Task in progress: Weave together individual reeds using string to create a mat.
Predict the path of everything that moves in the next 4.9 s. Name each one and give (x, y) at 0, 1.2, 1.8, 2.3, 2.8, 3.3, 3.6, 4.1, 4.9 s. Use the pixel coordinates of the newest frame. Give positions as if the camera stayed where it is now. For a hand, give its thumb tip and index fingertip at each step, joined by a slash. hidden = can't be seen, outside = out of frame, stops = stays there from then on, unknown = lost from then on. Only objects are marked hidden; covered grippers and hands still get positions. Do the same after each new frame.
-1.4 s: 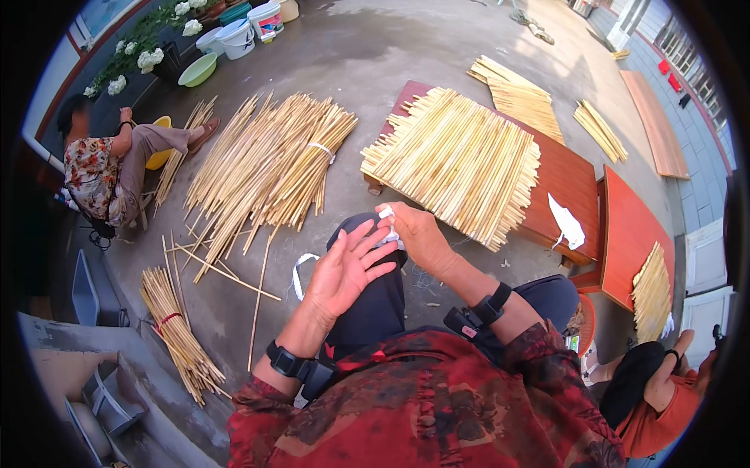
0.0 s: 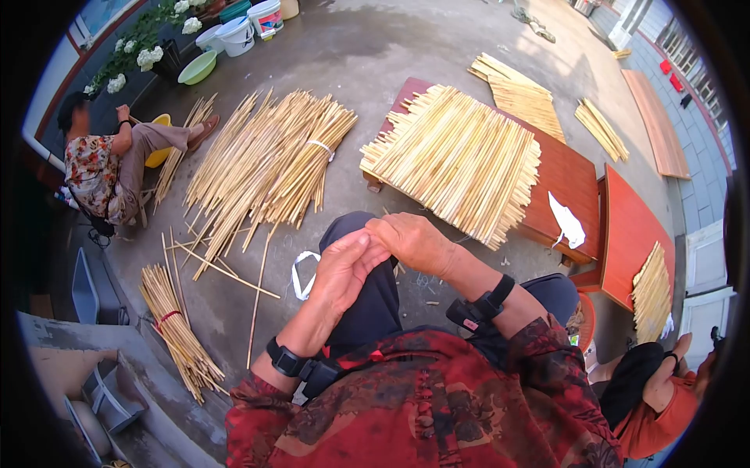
white patterned cloth strip: hidden (326, 220) (315, 210) (313, 216) (319, 228) (316, 213) (334, 206) (380, 237) (368, 311)
left hand: (363, 234)/(379, 231) (336, 192)/(333, 194) (319, 198)/(325, 191) (310, 200)/(315, 193) (298, 199)/(305, 192) (301, 197)/(309, 205) (325, 205)/(329, 184) (358, 234)/(370, 190) outside
right hand: (378, 241)/(371, 227) (565, 233)/(561, 229) (557, 228)/(553, 224) (557, 225)/(553, 222) (556, 227)/(552, 223) (554, 228)/(551, 223) (555, 230)/(552, 225) (552, 229)/(549, 225) (544, 233)/(542, 226)

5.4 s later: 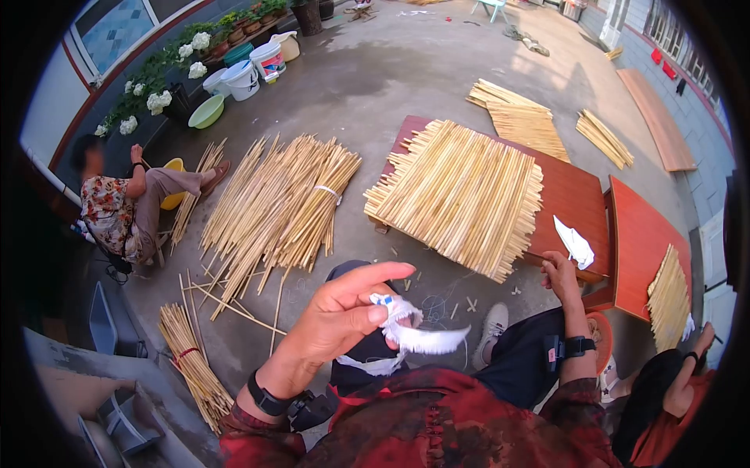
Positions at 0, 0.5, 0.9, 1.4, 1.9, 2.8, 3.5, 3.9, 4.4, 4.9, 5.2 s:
white patterned cloth strip: (405, 329) (365, 265) (371, 272) (329, 268) (401, 275) (399, 282) (405, 260) (399, 262) (420, 298) (451, 264) (425, 268)
left hand: (382, 290)/(394, 246) (352, 260)/(355, 253) (360, 258)/(363, 259) (290, 263)/(300, 261) (392, 260)/(400, 251) (399, 281)/(405, 251) (388, 259)/(406, 262) (392, 264)/(409, 267) (414, 283)/(421, 288) (407, 294)/(411, 286) (396, 292)/(404, 281)
right hand: (548, 263)/(545, 256) (549, 264)/(546, 258) (546, 262)/(543, 255) (487, 280)/(483, 270) (427, 278)/(420, 263) (405, 272)/(406, 264) (411, 277)/(403, 269) (408, 277)/(404, 267) (421, 282)/(421, 271) (453, 245)/(443, 238) (437, 268)/(433, 253)

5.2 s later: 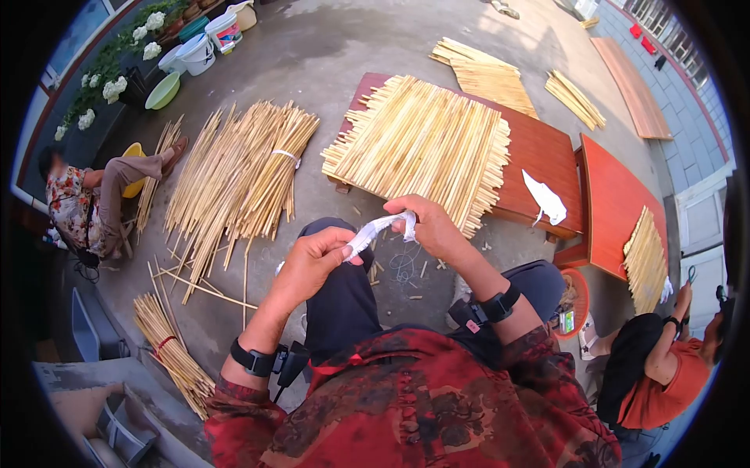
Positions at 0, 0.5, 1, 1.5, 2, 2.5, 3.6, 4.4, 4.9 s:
white patterned cloth strip: (382, 225) (406, 224) (389, 258) (390, 256) (387, 273) (383, 264) (385, 261) (372, 234) (321, 208)
left hand: (351, 253)/(359, 240) (364, 267)/(373, 256) (377, 258)/(386, 253) (381, 254)/(394, 246) (381, 265)/(395, 248) (384, 265)/(395, 243) (373, 256)/(387, 240) (360, 220)/(363, 224) (316, 196)/(319, 200)
right hand: (395, 224)/(390, 209) (422, 216)/(408, 208) (381, 260)/(366, 252) (387, 250)/(393, 238) (393, 256)/(394, 245) (391, 251)/(398, 246) (390, 247)/(384, 233) (447, 233)/(441, 212) (527, 222)/(525, 216)

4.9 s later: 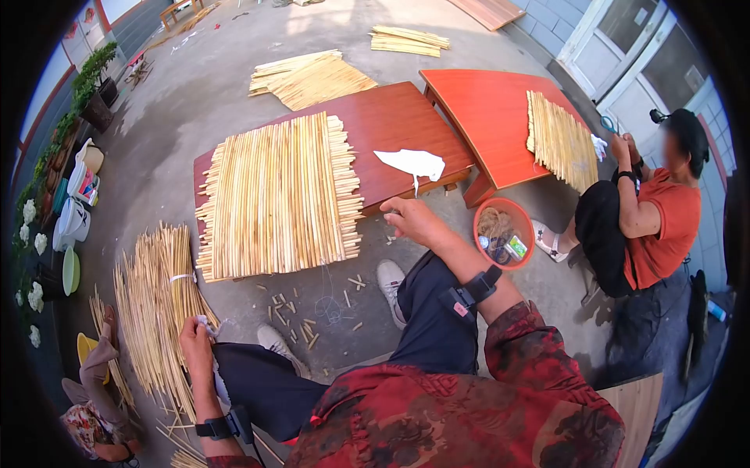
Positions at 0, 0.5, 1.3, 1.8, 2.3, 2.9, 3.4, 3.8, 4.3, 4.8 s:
white patterned cloth strip: (210, 330) (197, 335) (215, 352) (212, 344) (215, 346) (235, 324) (253, 347) (249, 353) (259, 353) (243, 350)
left hand: (199, 324)/(204, 324) (200, 325)/(206, 320) (202, 322)/(207, 329) (203, 322)/(206, 326) (206, 327)/(207, 325) (231, 334)/(233, 316) (252, 363)/(253, 327) (245, 367)/(249, 330) (255, 369)/(261, 344) (230, 362)/(242, 341)
right hand: (385, 219)/(382, 211) (375, 222)/(369, 216) (363, 225)/(358, 219) (364, 226)/(359, 219) (365, 227)/(361, 219) (322, 263)/(313, 247) (251, 329)/(247, 318) (245, 337)/(240, 325) (257, 345)/(250, 333) (246, 338)/(238, 332)

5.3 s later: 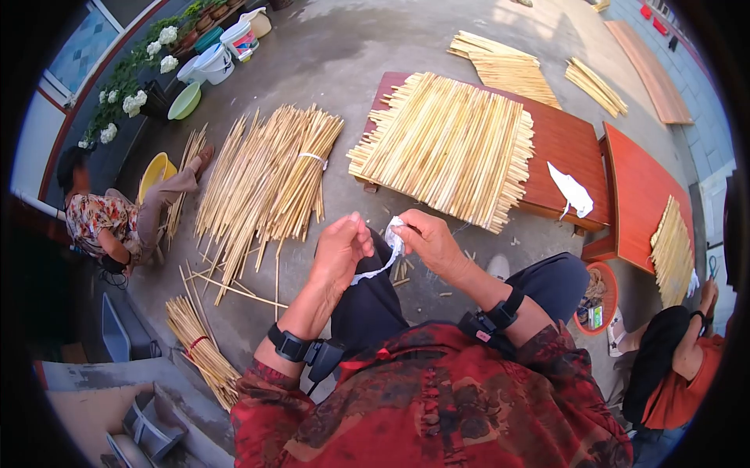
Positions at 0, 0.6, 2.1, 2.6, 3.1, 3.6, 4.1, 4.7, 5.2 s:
white patterned cloth strip: (393, 241) (394, 227) (392, 232) (396, 232) (399, 230) (391, 232) (389, 243) (309, 234) (311, 267)
left hand: (358, 211)/(363, 228) (367, 202)/(387, 207) (386, 221)/(395, 206) (389, 225)/(400, 195) (382, 217)/(398, 207) (346, 205)/(387, 199) (369, 224)/(376, 212) (275, 222)/(280, 216) (301, 254)/(304, 251)
right hand: (399, 231)/(399, 231) (406, 213)/(402, 207) (398, 212)/(389, 195) (403, 212)/(394, 186) (406, 211)/(396, 191) (388, 210)/(386, 200) (378, 227)/(378, 208) (558, 185)/(552, 179) (567, 220)/(564, 215)

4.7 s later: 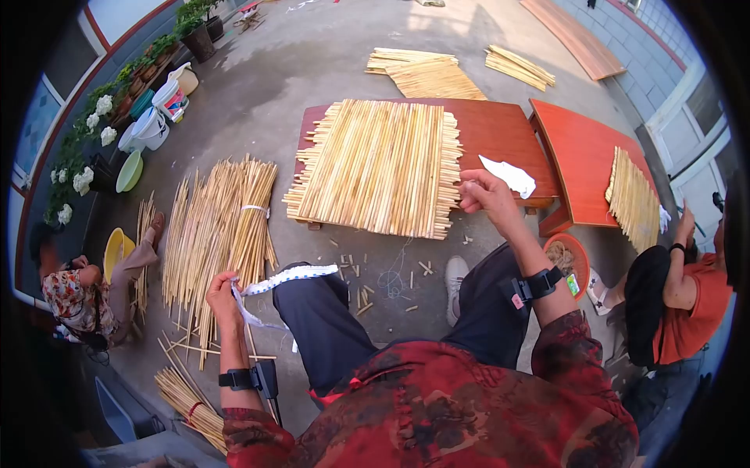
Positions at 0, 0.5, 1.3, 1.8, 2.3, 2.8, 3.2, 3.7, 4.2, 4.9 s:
white patterned cloth strip: (260, 287) (273, 316) (270, 326) (270, 334) (266, 300) (311, 266) (278, 271) (304, 287) (333, 296) (290, 283)
left hand: (227, 283)/(230, 276) (261, 306)/(263, 303) (257, 315)/(262, 313) (257, 320)/(264, 321) (258, 295)/(264, 289) (306, 257)/(312, 243) (230, 252)/(233, 238) (262, 269)/(269, 260) (318, 276)/(323, 259) (270, 267)/(271, 256)
right hand: (481, 178)/(475, 173) (503, 208)/(499, 204) (486, 210)/(485, 206) (487, 213)/(485, 208) (487, 211)/(485, 208) (358, 272)/(347, 242) (353, 282)/(342, 280) (386, 265)/(377, 266) (333, 284)/(318, 275) (306, 297)/(296, 286)

